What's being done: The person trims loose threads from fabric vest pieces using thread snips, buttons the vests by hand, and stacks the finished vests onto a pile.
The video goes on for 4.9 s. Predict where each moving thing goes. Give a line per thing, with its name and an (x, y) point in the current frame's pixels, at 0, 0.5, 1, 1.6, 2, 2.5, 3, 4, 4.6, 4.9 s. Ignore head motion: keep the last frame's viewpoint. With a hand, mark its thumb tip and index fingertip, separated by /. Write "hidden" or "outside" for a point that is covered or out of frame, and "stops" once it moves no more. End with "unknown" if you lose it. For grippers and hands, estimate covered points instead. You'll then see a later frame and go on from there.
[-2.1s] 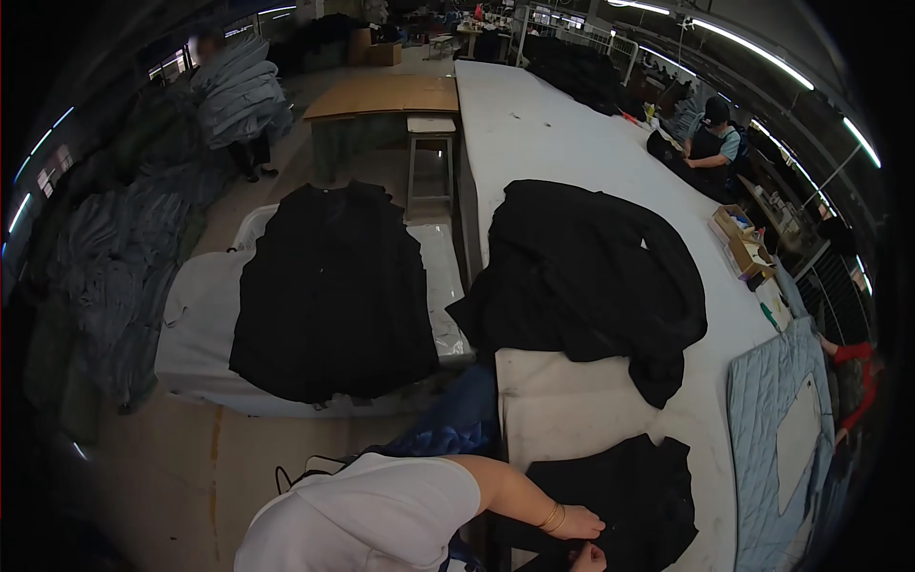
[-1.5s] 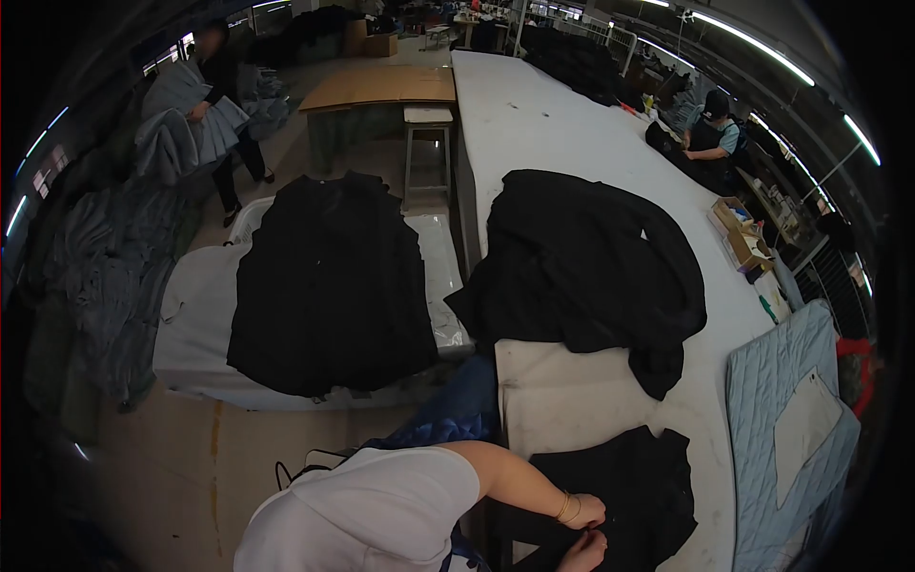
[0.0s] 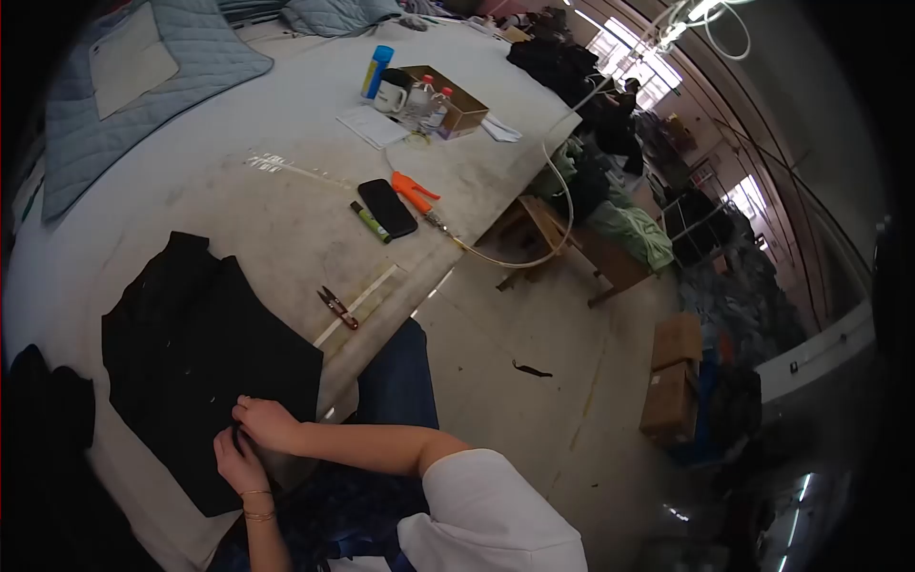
black buttoned vest: (204, 372) (210, 373) (206, 373) (204, 369) (198, 369) (196, 371) (198, 370) (194, 371) (179, 368) (183, 398)
left hand: (241, 434)/(231, 426) (232, 430)/(227, 423) (234, 436)/(230, 426) (235, 432)/(233, 428) (234, 432)/(232, 428) (240, 437)/(238, 435) (241, 436)/(240, 435) (243, 437)/(240, 437) (249, 436)/(233, 425) (193, 472)/(166, 467)
right hand: (245, 428)/(243, 418) (244, 428)/(246, 421) (244, 428)/(245, 421) (246, 429)/(246, 423) (245, 429)/(245, 423) (248, 431)/(247, 425) (248, 424)/(254, 421) (250, 431)/(246, 423) (237, 422)/(250, 423) (288, 356)/(294, 348)

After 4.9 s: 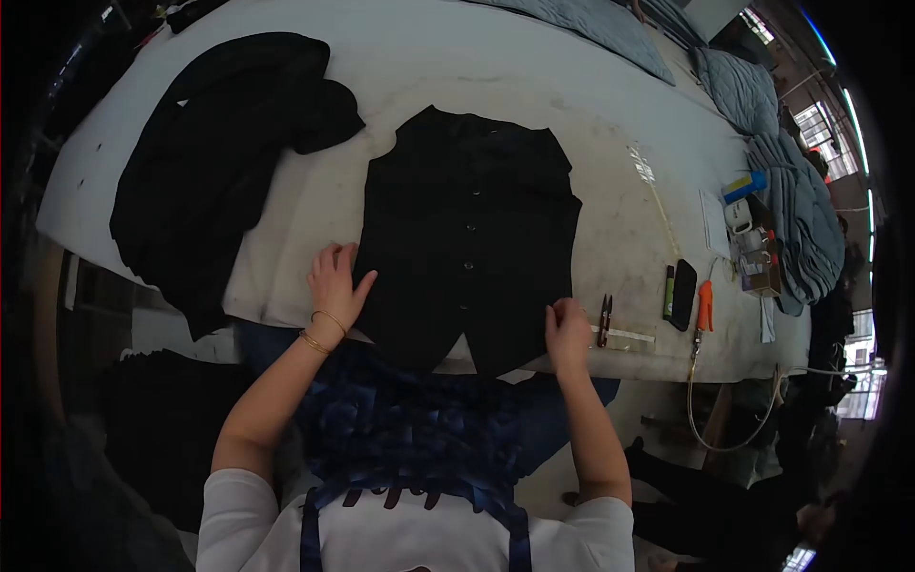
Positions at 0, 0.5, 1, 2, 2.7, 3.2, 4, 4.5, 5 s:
black buttoned vest: (469, 240) (444, 261) hidden (143, 507) (143, 463) stops
left hand: (374, 276)/(356, 246) (318, 223)/(348, 226) unknown
right hand: (548, 308)/(556, 308) (685, 277)/(669, 262) unknown

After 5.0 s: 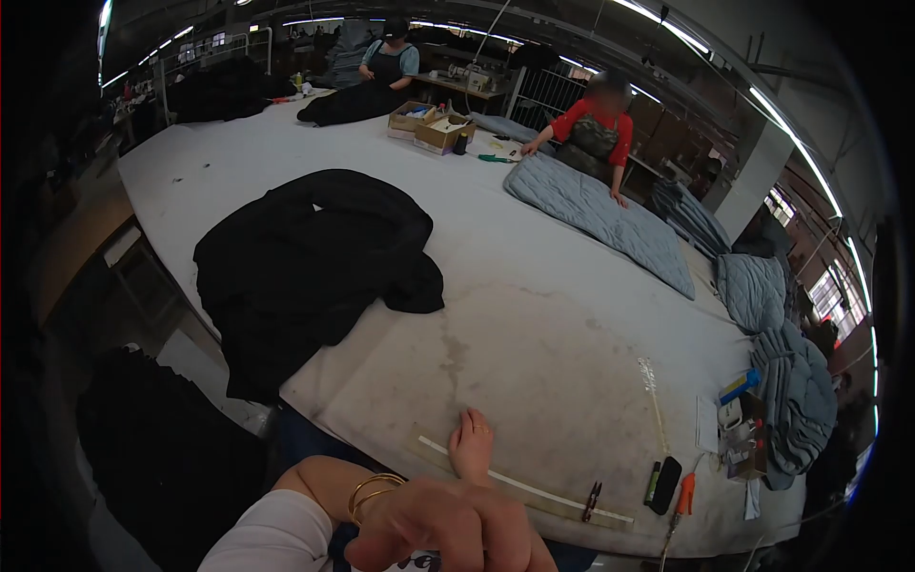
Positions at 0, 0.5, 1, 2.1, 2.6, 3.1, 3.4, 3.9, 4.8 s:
black buttoned vest: (307, 269) (307, 269) (307, 269) (307, 269) (307, 269) (307, 269) (309, 269) (366, 306) (473, 325)
left hand: (339, 538)/(461, 571) (362, 541)/outside (428, 341)/(486, 386) (567, 560)/(593, 543) outside (403, 330)/(407, 318) (302, 286)/(289, 261) (424, 411)/(424, 401) (457, 422)/(479, 403)
right hand: (457, 428)/(465, 414) (458, 429)/(464, 413) (455, 429)/(460, 416) (459, 429)/(465, 413) (459, 428)/(464, 413) (459, 428)/(464, 413) (460, 429)/(465, 413) (435, 407)/(454, 379) (659, 317)/(660, 295)

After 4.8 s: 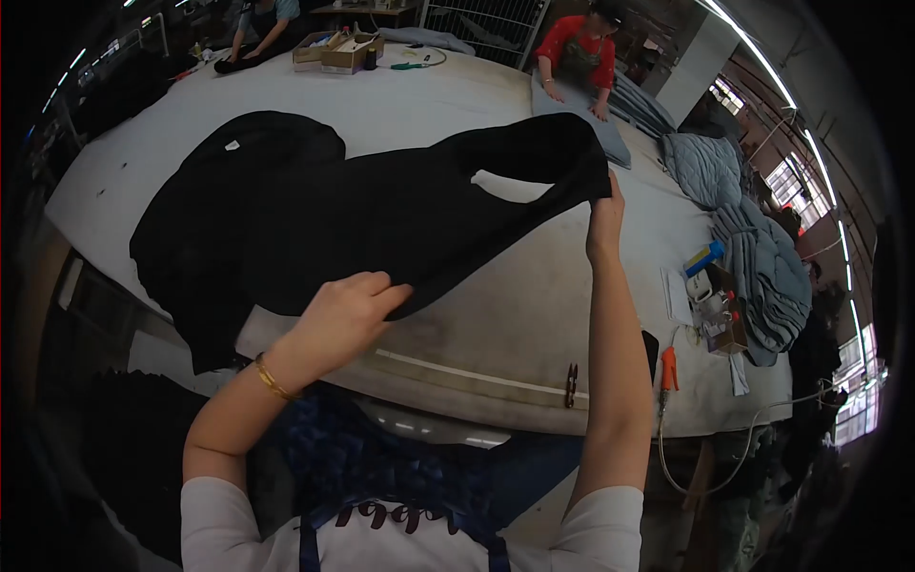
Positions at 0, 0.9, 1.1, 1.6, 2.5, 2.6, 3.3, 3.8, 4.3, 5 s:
black buttoned vest: (400, 222) (455, 288) (455, 290) (458, 289) (455, 289) (455, 287) (450, 289) (448, 289) (440, 291) (438, 291)
thread snips: (570, 385) (571, 381) (552, 387) (493, 393) (486, 390) (492, 387) (455, 390) (450, 387) (420, 380) (418, 376)
left hand: (389, 317)/(406, 291) (467, 387)/(470, 369) (466, 389)/(463, 380) (465, 385)/(463, 382) (464, 384)/(461, 381) (451, 374)/(449, 371) (427, 384)/(427, 377) (427, 382)/(425, 379) (385, 364)/(386, 353) (380, 367)/(378, 363)
right hand: (594, 176)/(592, 155) (571, 393)/(580, 386) (550, 397)/(553, 396) (490, 397)/(493, 388) (478, 396)/(486, 386) (482, 392)/(491, 385) (450, 400)/(459, 388) (445, 394)/(452, 386) (418, 390)/(425, 380) (416, 385)/(423, 378)

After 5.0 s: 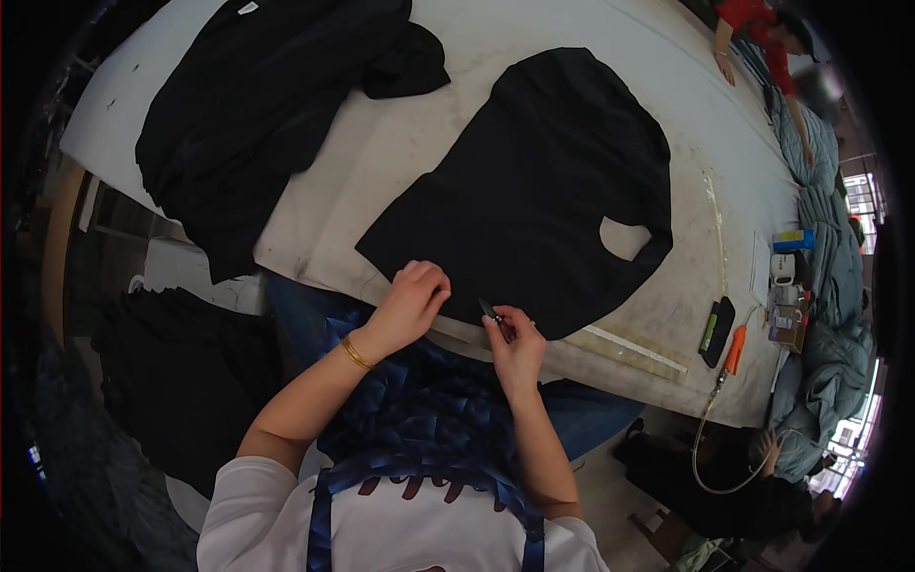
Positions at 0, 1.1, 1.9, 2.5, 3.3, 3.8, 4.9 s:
thread snips: (495, 317) (448, 302) (448, 304) (446, 316) (647, 346) (657, 344) (657, 344)
left hand: (444, 293)/(443, 289) (425, 311)/(423, 293) (412, 305)/(409, 300) (412, 306)/(413, 300) (455, 377)/(471, 359) (528, 407)/(529, 421) (531, 342)/(531, 291)
right hand: (486, 319)/(496, 311) (444, 312)/(455, 297) (444, 310)/(454, 298) (440, 322)/(449, 308) (642, 341)/(649, 342) (610, 293)/(635, 281) (456, 373)/(453, 358)

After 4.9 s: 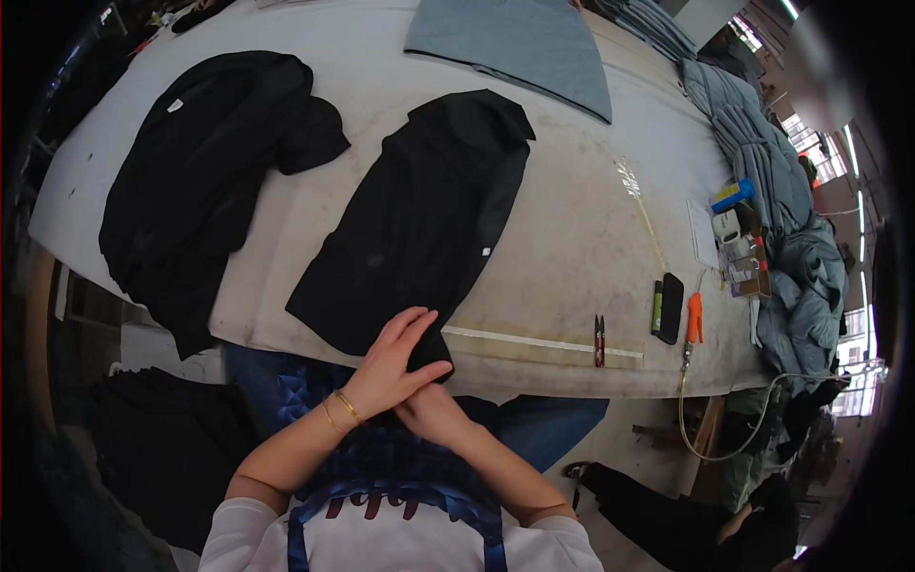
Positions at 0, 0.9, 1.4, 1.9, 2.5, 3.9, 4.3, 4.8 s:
black buttoned vest: (422, 229) (431, 358) (375, 334) (405, 271) (417, 269) (408, 281) (401, 278) (399, 279)
left hand: (442, 360)/(433, 315) (235, 315)/(241, 299) (235, 114)/(245, 80) (269, 298)/(253, 267) (242, 309)/(235, 295) (306, 249)/(301, 251) (386, 305)/(403, 283) (414, 303)/(419, 289)
right hand: (391, 403)/(386, 390) (449, 505)/(434, 463) (594, 289)/(582, 282) (561, 353)/(566, 344) (566, 335)/(562, 325) (539, 289)/(544, 286) (437, 305)/(439, 288) (424, 291)/(427, 281)

